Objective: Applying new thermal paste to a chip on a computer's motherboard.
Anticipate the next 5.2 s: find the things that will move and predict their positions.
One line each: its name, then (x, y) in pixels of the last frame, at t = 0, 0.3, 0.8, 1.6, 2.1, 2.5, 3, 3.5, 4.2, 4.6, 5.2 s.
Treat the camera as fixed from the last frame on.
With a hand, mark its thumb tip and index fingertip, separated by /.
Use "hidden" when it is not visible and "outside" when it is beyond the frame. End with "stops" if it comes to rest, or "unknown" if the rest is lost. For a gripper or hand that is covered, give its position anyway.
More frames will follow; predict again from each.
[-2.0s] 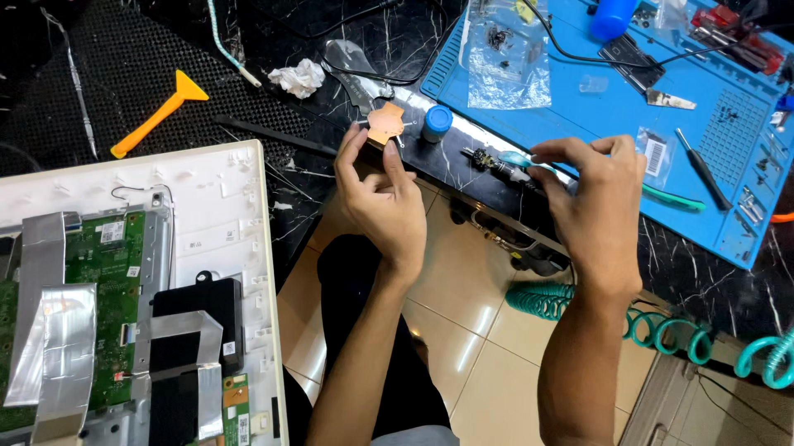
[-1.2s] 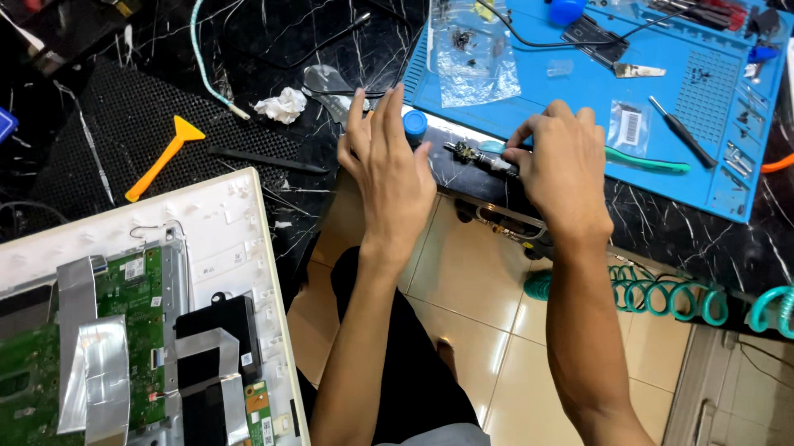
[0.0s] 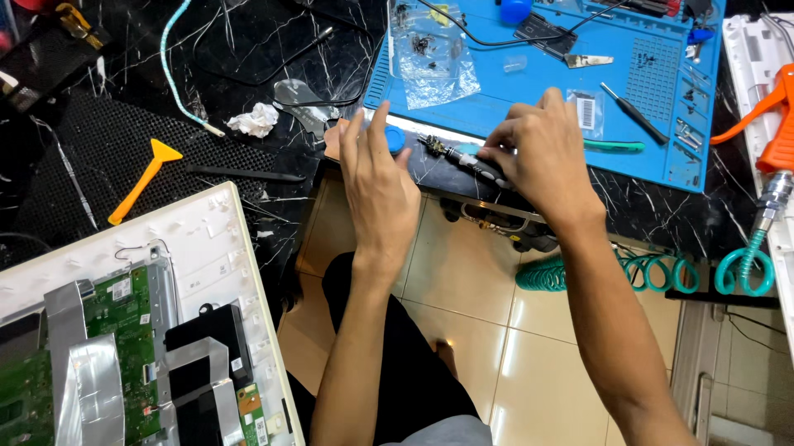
blue jar cap: (393, 139) (430, 161) (530, 222) (465, 207) (407, 188) (406, 184) (399, 171) (407, 176) (413, 176) (407, 166) (364, 153)
small grey thermal paste jar: hidden hidden (526, 239) (475, 225) (419, 195) (424, 190) (421, 179) (421, 182) (432, 181) (425, 172) (419, 152)
teal plastic spatula: (469, 149) (493, 157) (557, 198) (537, 185) (445, 167) (453, 151) (459, 148) (466, 152) (502, 193) (461, 225) (476, 180)
left hand: (403, 152)/(385, 107) (440, 175)/(420, 127) (552, 245)/(542, 195) (496, 235)/(476, 194) (435, 217)/(387, 176) (396, 195)/(412, 162) (394, 176)/(403, 145) (391, 174)/(408, 160) (410, 190)/(404, 153) (406, 172)/(394, 139) (353, 158)/(351, 128)
right hand: (484, 155)/(491, 153) (510, 169)/(517, 168) (555, 226)/(572, 208) (535, 200)/(508, 207) (429, 187)/(440, 196) (439, 177)/(454, 184) (428, 172)/(453, 177) (427, 176)/(462, 182) (422, 197)/(474, 205) (424, 184)/(459, 217) (414, 163)/(454, 194)

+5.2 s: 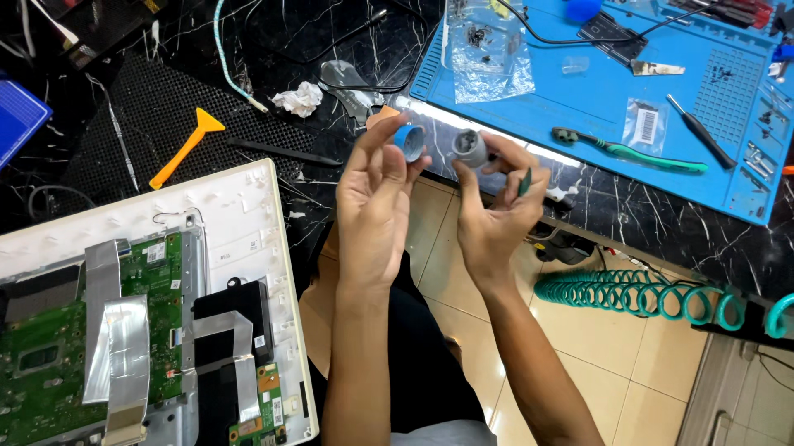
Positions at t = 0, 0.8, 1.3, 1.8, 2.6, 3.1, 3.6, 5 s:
blue jar cap: (409, 142) (372, 166) (357, 200) (369, 205) (387, 207) (384, 208) (368, 180) (336, 128)
small grey thermal paste jar: (470, 147) (438, 150) (418, 152) stops
teal plastic spatula: (525, 183) (458, 111) (286, 81) (445, 218) (458, 201) (555, 116) (535, 208) (485, 55)
crumpled white tissue: (298, 99) (298, 99) (297, 99) (361, 195) (386, 196) (453, 135) (444, 180) (396, 84)
left hand: (402, 147)/(402, 115) (367, 189)/(343, 152) (340, 225)/(316, 180) (350, 234)/(330, 193) (367, 235)/(349, 200) (351, 245)/(356, 192) (339, 222)/(332, 172) (332, 144)/(308, 126)
right hand: (461, 158)/(499, 195) (428, 101)/(444, 103) (310, 109)/(317, 101) (370, 188)/(390, 190) (392, 199)/(455, 227) (469, 130)/(525, 169) (447, 187)/(503, 240) (441, 67)/(478, 96)

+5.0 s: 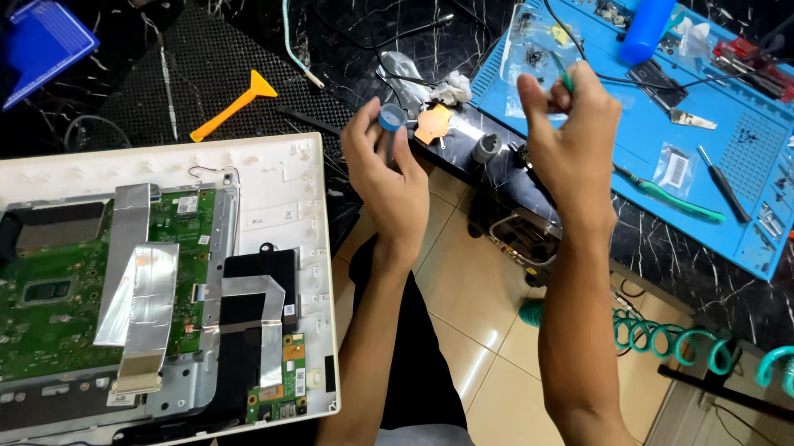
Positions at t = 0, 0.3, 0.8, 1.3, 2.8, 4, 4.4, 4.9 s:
small grey thermal paste jar: (486, 149) (491, 144) (500, 140) (465, 161) outside outside outside outside
teal plastic spatula: (563, 74) (542, 129) (538, 129) (543, 151) hidden outside outside outside
left hand: (394, 131)/(376, 109) (394, 117)/(376, 76) (445, 150)/(449, 92) (473, 178)/(453, 149) outside outside outside outside
right hand: (517, 78)/(546, 112) (481, 156)/(528, 149) (481, 151)/(530, 155) (445, 196)/(522, 179) outside outside outside outside

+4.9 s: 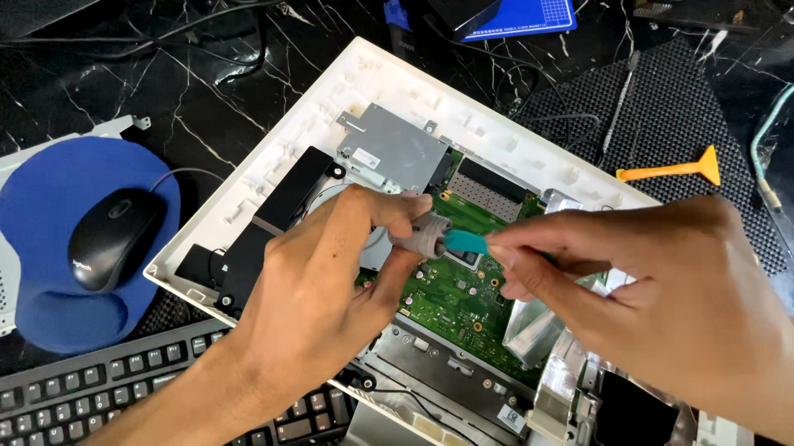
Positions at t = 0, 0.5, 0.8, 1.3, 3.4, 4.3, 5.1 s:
small grey thermal paste jar: (424, 234) (424, 234) (425, 234) (426, 240) (444, 261) (452, 252) (399, 223)
teal plastic spatula: (466, 242) (458, 246) (456, 248) (485, 233) (487, 275) (508, 237) (497, 235)
left hand: (410, 246)/(397, 236) (408, 239)/(392, 233) (412, 241)/(391, 240) (437, 263)/(389, 225) (451, 271)/(407, 212) (464, 287)/(419, 199) (398, 249)/(377, 174)
right hand: (516, 260)/(495, 243) (493, 263)/(472, 258) (490, 261)/(466, 254) (524, 257)/(505, 246) (703, 284)/(675, 249) (546, 249)/(517, 251) (541, 238)/(522, 231)

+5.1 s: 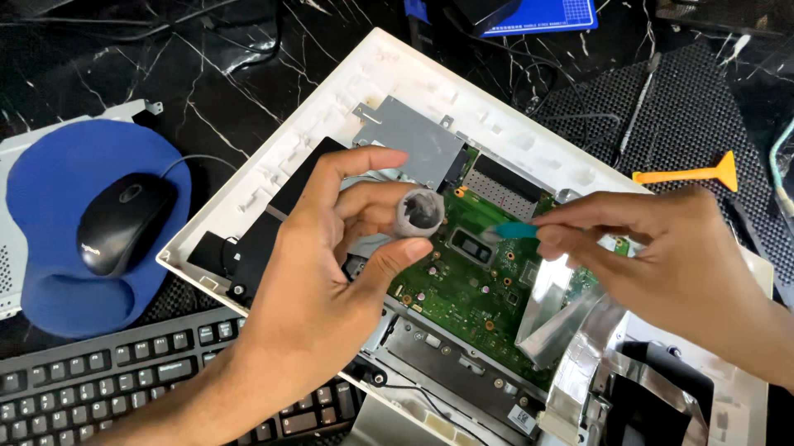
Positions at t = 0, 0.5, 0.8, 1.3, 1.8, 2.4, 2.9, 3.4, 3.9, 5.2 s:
small grey thermal paste jar: (419, 213) (428, 228) (428, 226) (426, 225) (426, 222) (423, 221) (424, 220) (424, 220) (424, 219) (404, 226)
teal plastic spatula: (514, 230) (494, 240) (492, 241) (495, 241) (495, 242) (490, 242) (491, 241) (491, 238) (487, 241) (483, 239)
left hand: (417, 239)/(398, 161) (425, 249)/(413, 168) (424, 248)/(413, 171) (421, 246)/(412, 171) (424, 243)/(411, 169) (421, 242)/(412, 171) (420, 241)/(411, 169) (421, 241)/(413, 170) (423, 240)/(414, 169) (399, 256)/(388, 183)
right hand: (559, 235)/(539, 228) (521, 246)/(517, 235) (525, 248)/(517, 235) (524, 249)/(514, 238) (525, 248)/(513, 240) (529, 239)/(519, 240) (535, 239)/(519, 239) (531, 243)/(514, 239) (527, 245)/(515, 245) (518, 248)/(503, 243)

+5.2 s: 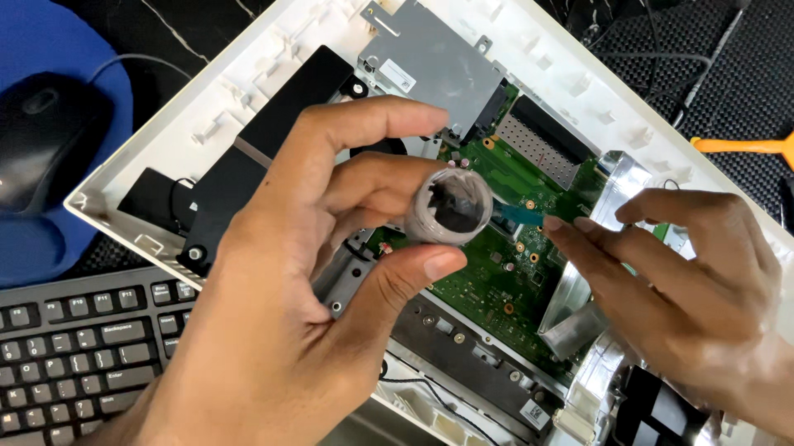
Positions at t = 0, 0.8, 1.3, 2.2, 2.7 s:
small grey thermal paste jar: (449, 207) (438, 207) (440, 203) (428, 211) (431, 210)
left hand: (439, 254)/(429, 135) (426, 250)/(418, 132) (423, 250)/(416, 140) (415, 257)/(408, 139) (420, 257)/(409, 143)
right hand: (564, 231)/(550, 225) (577, 232)/(551, 223) (563, 222)/(550, 227) (578, 269)/(553, 224) (566, 219)/(552, 236)

